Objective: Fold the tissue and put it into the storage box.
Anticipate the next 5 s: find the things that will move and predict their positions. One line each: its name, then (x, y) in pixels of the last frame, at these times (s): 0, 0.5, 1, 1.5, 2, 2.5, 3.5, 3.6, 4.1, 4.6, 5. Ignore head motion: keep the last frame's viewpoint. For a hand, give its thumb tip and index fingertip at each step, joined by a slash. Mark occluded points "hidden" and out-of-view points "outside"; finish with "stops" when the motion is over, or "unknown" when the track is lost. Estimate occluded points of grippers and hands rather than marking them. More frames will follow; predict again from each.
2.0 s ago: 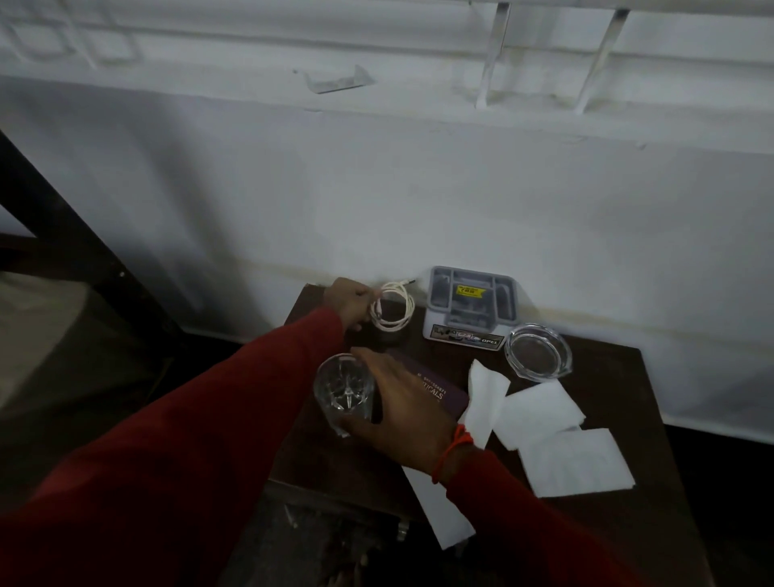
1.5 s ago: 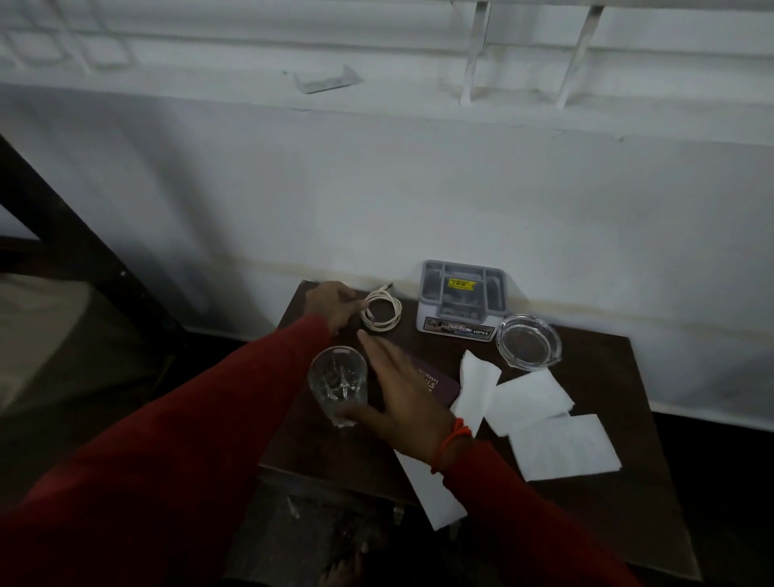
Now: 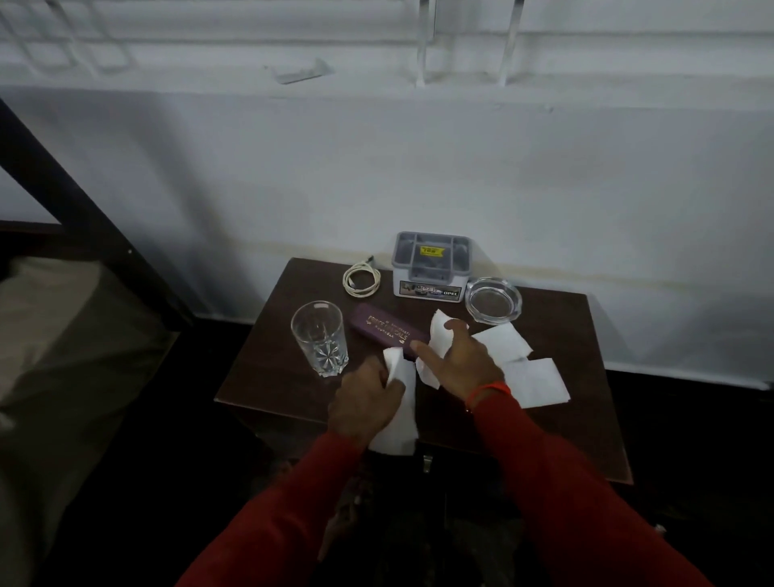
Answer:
long white folded tissues: (397, 405) (396, 370) (392, 364) (399, 341) (404, 349) (403, 350) (406, 358) stops
white folded tissue: (435, 343) (447, 341) (414, 330) (443, 286) (490, 235) (476, 240) (465, 251) stops
white folded tissue: (503, 344) (503, 344) (503, 344) (503, 344) (503, 344) (503, 344) (503, 344) (503, 344) (523, 347) (527, 406) (521, 391)
white folded tissue: (536, 382) (536, 382) (536, 382) (536, 382) (536, 382) (536, 382) (536, 382) (536, 382) (536, 382) (536, 382) (519, 397)
left hand: (399, 381)/(385, 385) (392, 350)/(376, 327) (379, 314)/(392, 314) (390, 318)/(391, 310) (400, 324)/(401, 317) (394, 318)/(398, 315) (400, 327)/(406, 326) stops
right hand: (414, 342)/(444, 328) (453, 337)/(446, 315) (432, 333)/(423, 314) (457, 295)/(458, 280) (506, 228)/(516, 200) (493, 229)/(505, 215) (523, 366)/(521, 349) (522, 362)/(518, 335) (537, 349)/(541, 342) (534, 408)/(550, 387) (526, 392)/(539, 388)

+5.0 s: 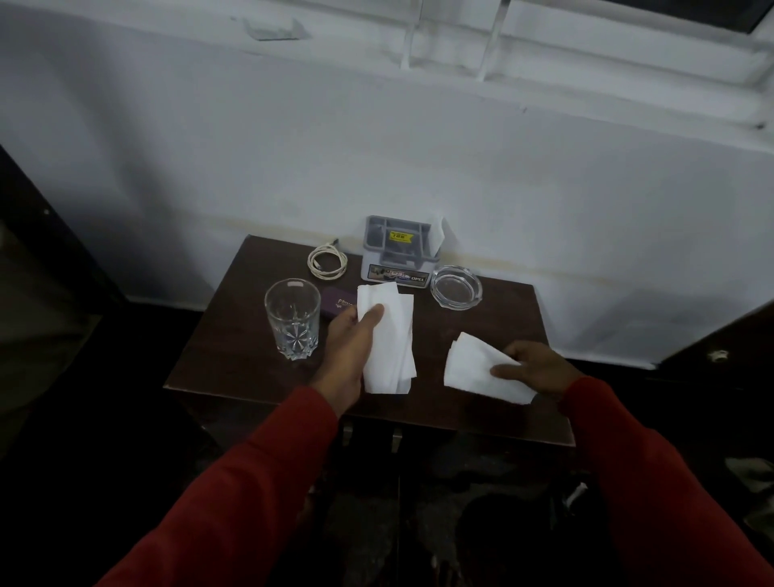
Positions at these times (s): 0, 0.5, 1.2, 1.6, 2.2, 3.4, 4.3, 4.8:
long white folded tissues: (388, 339) (382, 333) (382, 332) (380, 329) (382, 330) (383, 322) (382, 300) (384, 298)
white folded tissue: (489, 369) (413, 189) (393, 220) (380, 218) (374, 222) (345, 218) stops
white folded tissue: (485, 375) (416, 198) (395, 224) (381, 222) (375, 224) (345, 220) stops
left hand: (381, 308)/(385, 309) (373, 301)/(377, 299) (371, 298)/(376, 297) (367, 296)/(373, 296) (372, 296)/(378, 297) (366, 296)/(370, 292) (355, 287)/(369, 284) (372, 289)/(376, 283)
right hand: (491, 370)/(501, 367) (434, 212)/(435, 197) (419, 220)/(412, 205) (399, 216)/(390, 199) (382, 212)/(387, 205) (410, 219)/(415, 219) (403, 301)/(404, 293) (404, 295)/(405, 292)

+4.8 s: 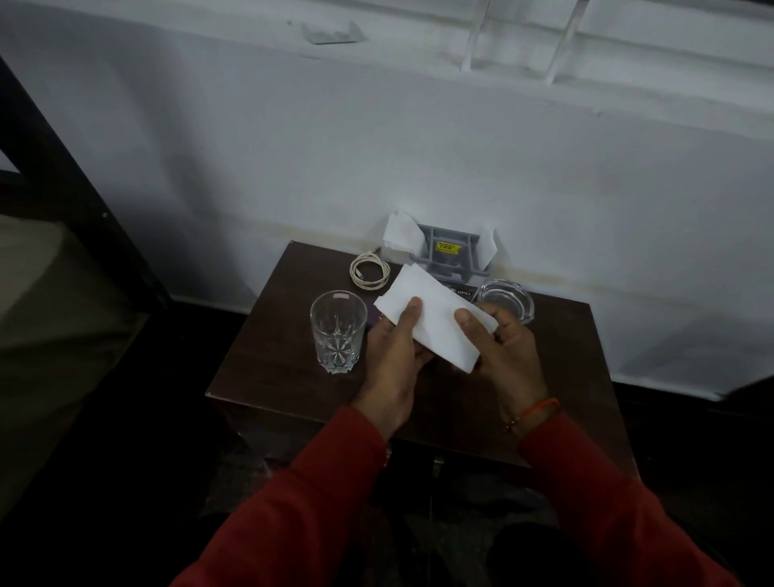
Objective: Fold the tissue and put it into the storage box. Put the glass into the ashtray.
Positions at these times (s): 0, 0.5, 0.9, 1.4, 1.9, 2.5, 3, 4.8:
clear drinking glass: (339, 330) (339, 330) (339, 330) (339, 330) (339, 330) (339, 330) (339, 330) (401, 292)
long white folded tissues: (435, 316) (430, 310) (458, 245) (468, 212) (465, 219) (453, 226) (455, 223) (459, 226)
left hand: (422, 305)/(426, 299) (406, 299)/(415, 296) (410, 290)/(416, 288) (408, 286)/(426, 297) (424, 291)/(443, 309) (429, 294)/(441, 308) (429, 311)/(439, 313) (420, 328)/(427, 333)
right hand: (458, 314)/(458, 311) (450, 327)/(446, 304) (488, 250)/(491, 234) (494, 200)/(486, 197) (498, 201)/(480, 204) (463, 211)/(458, 206) (466, 223)/(464, 207) (397, 294)/(413, 236)

